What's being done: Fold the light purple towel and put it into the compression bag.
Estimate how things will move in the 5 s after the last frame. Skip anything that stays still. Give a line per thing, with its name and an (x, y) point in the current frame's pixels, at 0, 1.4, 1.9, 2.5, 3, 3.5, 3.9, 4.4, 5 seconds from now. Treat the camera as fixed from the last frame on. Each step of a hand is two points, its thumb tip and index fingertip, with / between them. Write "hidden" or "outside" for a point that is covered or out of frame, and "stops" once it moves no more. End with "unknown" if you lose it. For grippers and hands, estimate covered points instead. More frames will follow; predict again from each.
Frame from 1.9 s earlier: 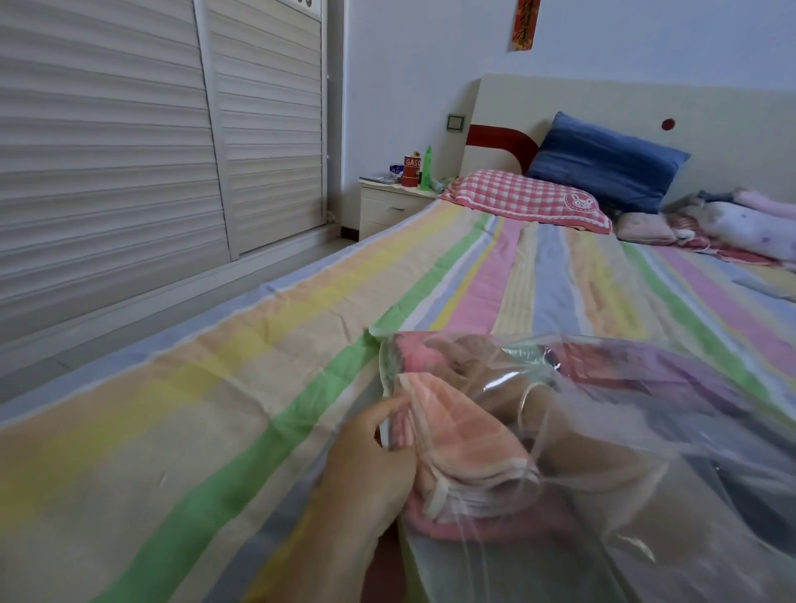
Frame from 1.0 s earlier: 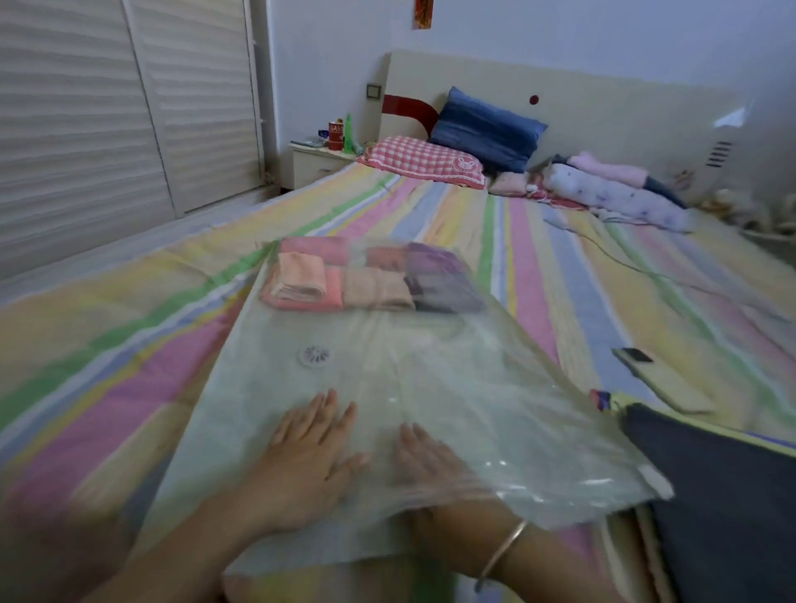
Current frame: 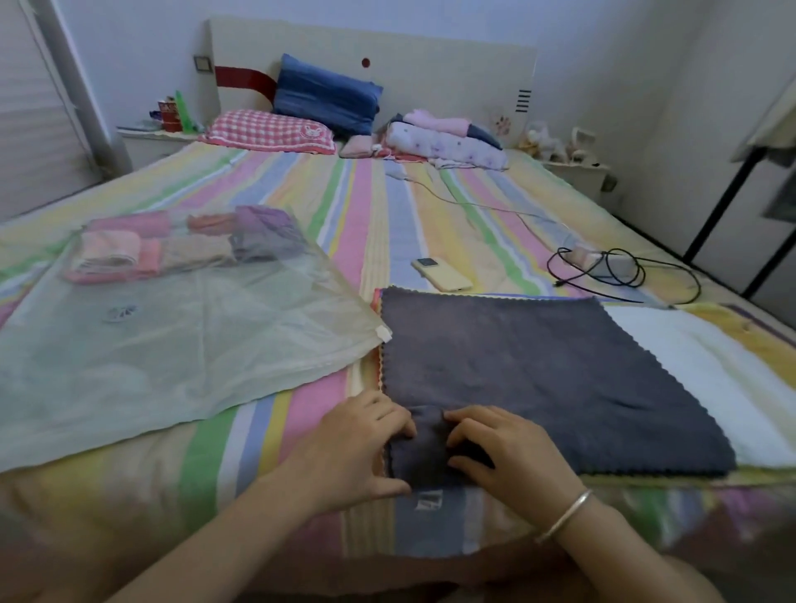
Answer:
light purple towel with gray back: (537, 379) (537, 374) (482, 365) (470, 376) (456, 330) (592, 280) (529, 319) (532, 314) (512, 381)
left hand: (413, 491)/(411, 439) (403, 426)/(424, 422) (404, 456)/(424, 444) (403, 442)/(408, 436) (443, 385)/(439, 364) (454, 317)/(438, 325) (387, 262)/(384, 293) (397, 256)/(392, 259) (425, 314)/(422, 293)
right hand: (448, 469)/(451, 450) (670, 399)/(679, 393) (421, 455)/(426, 411) (421, 442)/(417, 429) (477, 374)/(465, 375) (640, 173)/(626, 177) (702, 236)/(687, 222) (764, 256)/(690, 262) (593, 318)/(604, 310)

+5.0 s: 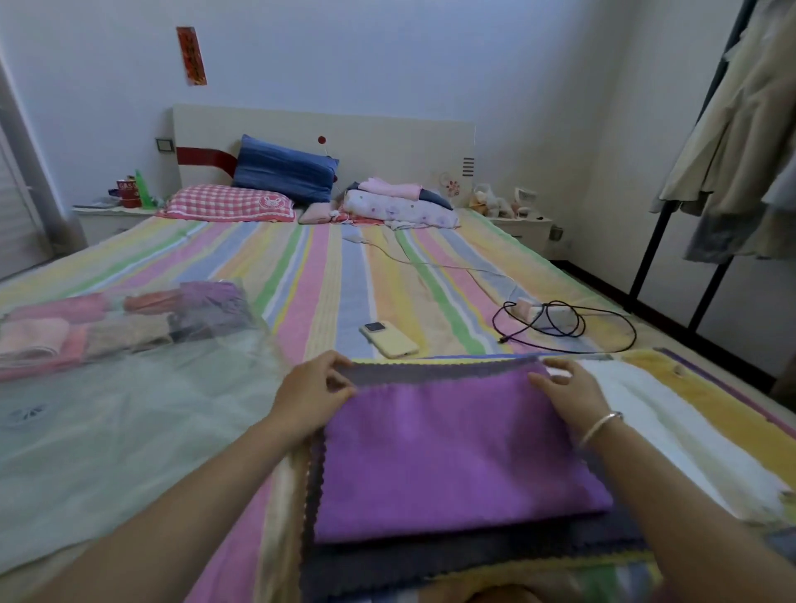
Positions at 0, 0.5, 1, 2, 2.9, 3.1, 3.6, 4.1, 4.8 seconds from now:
light purple towel with gray back: (450, 454) (455, 466) (400, 483) (374, 468) (377, 464) (379, 454) (400, 487) (394, 477) (373, 483)
left hand: (356, 391)/(353, 367) (477, 460)/(443, 415) (345, 409)/(368, 417) (342, 435)/(327, 392) (397, 554)/(396, 491) (360, 536)/(380, 476) (367, 484)/(362, 479) (353, 448)/(340, 405) (348, 461)/(375, 435)
right hand: (525, 379)/(536, 369) (534, 437)/(549, 422) (379, 439)/(369, 392) (387, 460)/(390, 430) (440, 525)/(421, 473) (431, 479)/(423, 452) (455, 477)/(447, 479) (438, 440)/(450, 465) (399, 538)/(393, 470)

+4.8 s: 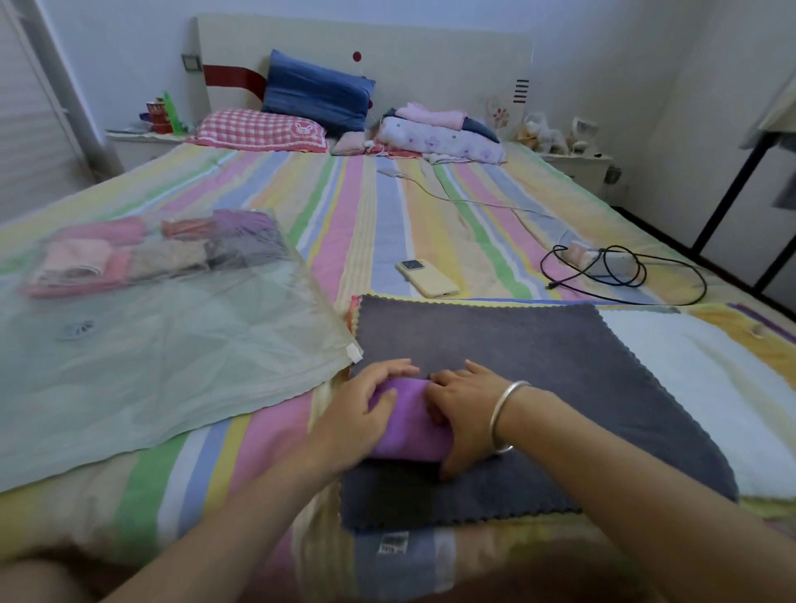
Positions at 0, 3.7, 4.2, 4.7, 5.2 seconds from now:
light purple towel with gray back: (413, 420) hidden hidden (176, 224) (176, 224)
left hand: (389, 397)/(417, 373) (101, 253)/(105, 238) (91, 261)/(104, 241) (63, 243)/(90, 231) (208, 308)/(228, 297)

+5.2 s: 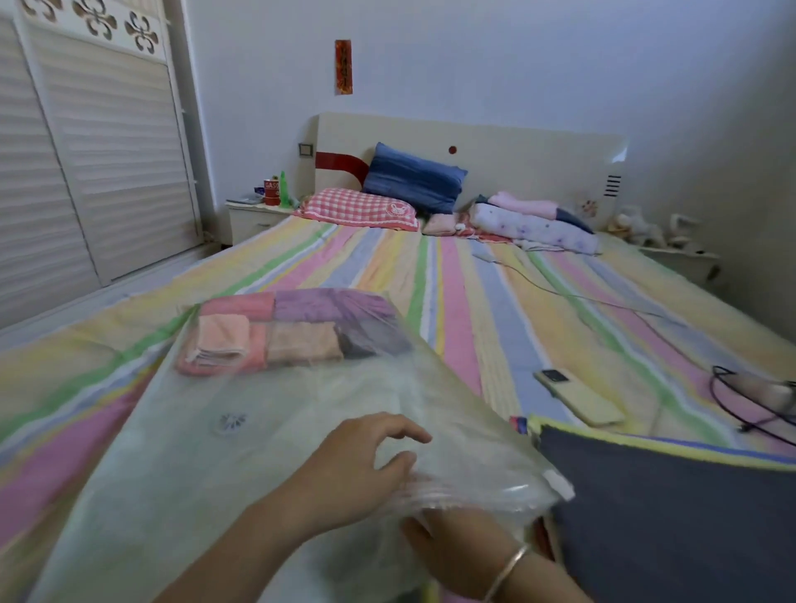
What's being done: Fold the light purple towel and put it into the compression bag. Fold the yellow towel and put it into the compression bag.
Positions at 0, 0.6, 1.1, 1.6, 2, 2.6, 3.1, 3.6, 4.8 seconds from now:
yellow towel with gray back: (684, 522) (684, 522) (690, 555) (678, 545) (656, 524) (661, 492) (578, 507) (564, 452) (644, 554)
left hand: (414, 448)/(433, 435) outside outside outside outside outside outside outside (722, 513)/(655, 502)
right hand: (397, 491)/(374, 481) outside outside outside outside outside outside outside outside

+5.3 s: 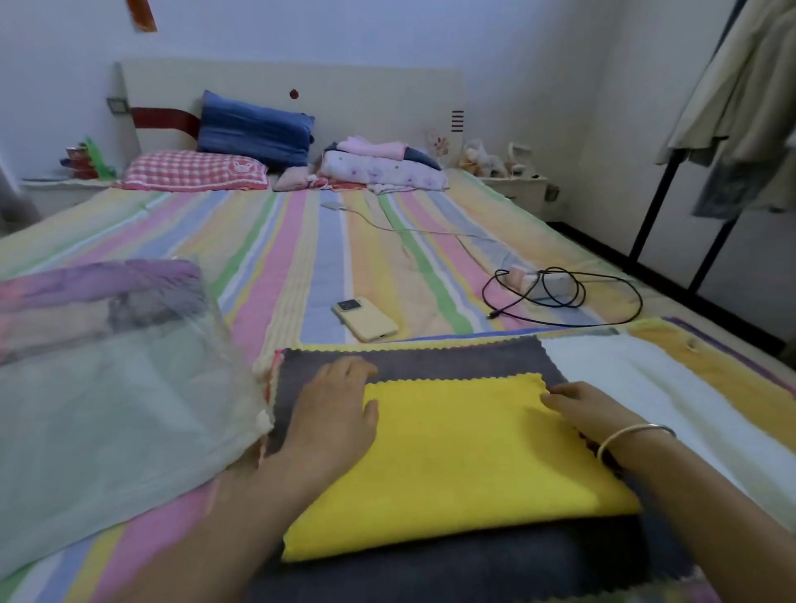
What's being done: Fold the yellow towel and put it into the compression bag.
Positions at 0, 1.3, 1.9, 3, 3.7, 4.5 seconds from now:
yellow towel with gray back: (458, 458) (361, 469) (362, 459) (405, 494) (371, 499) (276, 518)
left hand: (382, 390)/(378, 356) (331, 440)/(318, 414) (399, 563)/(387, 455) (374, 474)/(379, 414) (301, 455)/(303, 441) (253, 493)/(258, 419)
right hand: (537, 391)/(544, 382) (371, 514)/(371, 441) (423, 542)/(392, 477) (427, 446)/(449, 440) (382, 572)/(384, 482) (273, 589)/(309, 518)

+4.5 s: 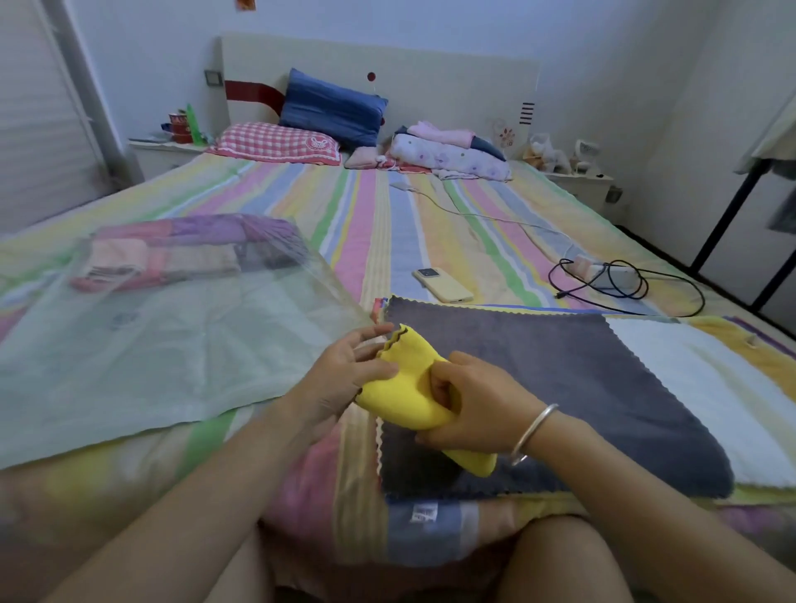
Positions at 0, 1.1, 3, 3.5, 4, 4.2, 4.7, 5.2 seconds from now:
yellow towel with gray back: (417, 395) (239, 332) hidden hidden (172, 253) stops
clear plastic compression bag: (187, 329) (206, 329) (225, 308) (218, 306) (198, 318) stops
left hand: (406, 374)/(398, 331) (196, 378)/(188, 380) (99, 282)/(99, 266) (98, 284)/(102, 271) (105, 273)/(114, 259) (121, 281)/(136, 270) (320, 358)/(333, 353) (411, 473)/(420, 443)
right hand: (415, 438)/(441, 399) (220, 342)/(247, 311) unknown

